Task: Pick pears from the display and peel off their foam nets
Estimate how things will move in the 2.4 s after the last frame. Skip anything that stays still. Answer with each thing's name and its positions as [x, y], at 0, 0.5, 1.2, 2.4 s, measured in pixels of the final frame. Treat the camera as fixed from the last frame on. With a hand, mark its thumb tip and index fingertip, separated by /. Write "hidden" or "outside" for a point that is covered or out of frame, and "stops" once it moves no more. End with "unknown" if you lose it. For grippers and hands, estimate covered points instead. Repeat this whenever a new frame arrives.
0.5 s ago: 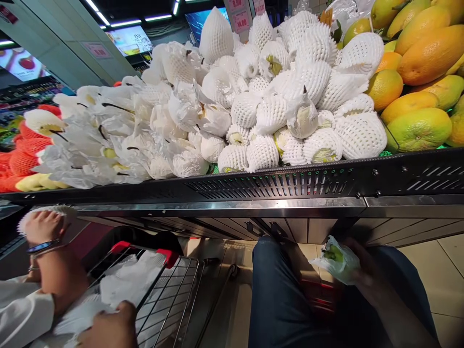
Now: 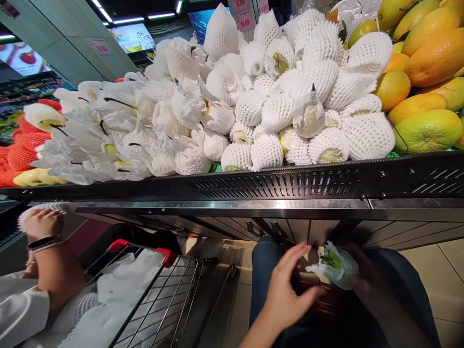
green pear in white tissue: [338, 266] [295, 211] [238, 136] [240, 127]
right hand: [350, 278]/[339, 250] [339, 257]/[329, 245] [342, 262]/[329, 250] [352, 125]/[388, 100]

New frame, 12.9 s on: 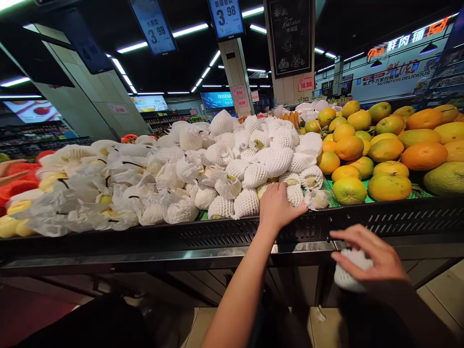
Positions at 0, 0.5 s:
large pear in foam net: [352, 270] [337, 221]
right hand: [330, 256]/[327, 240] [310, 193]/[320, 187]

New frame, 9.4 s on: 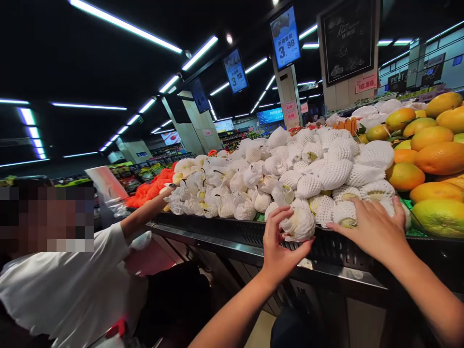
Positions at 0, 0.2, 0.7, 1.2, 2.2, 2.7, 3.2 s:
pear in white foam net: [345, 214] [345, 214] [347, 213] [346, 211] [387, 203] hidden hidden
tissue-wrapped pear: [298, 222] [303, 224] [313, 224] [309, 217] [348, 209] [351, 212] [343, 219]
left hand: [309, 237]/[292, 213] [315, 237]/[300, 215] [323, 234]/[312, 217] [323, 227]/[309, 204] [359, 230]/[352, 207] [356, 240]/[346, 209] outside/[400, 314]
right hand: [329, 221]/[348, 200] [332, 221]/[352, 204] [339, 215]/[356, 209] [337, 216]/[354, 209] [370, 206]/[396, 187] unknown

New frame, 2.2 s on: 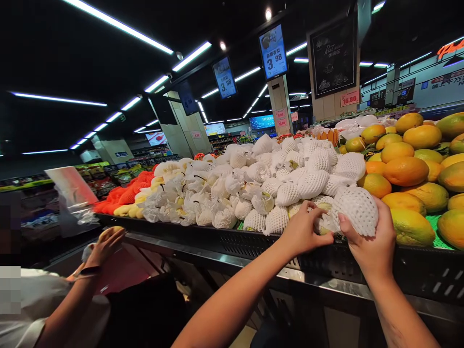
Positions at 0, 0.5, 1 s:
tissue-wrapped pear: [324, 217] [326, 219] [319, 226]
left hand: [332, 238]/[327, 215] [329, 248]/[320, 217] outside/[367, 322]

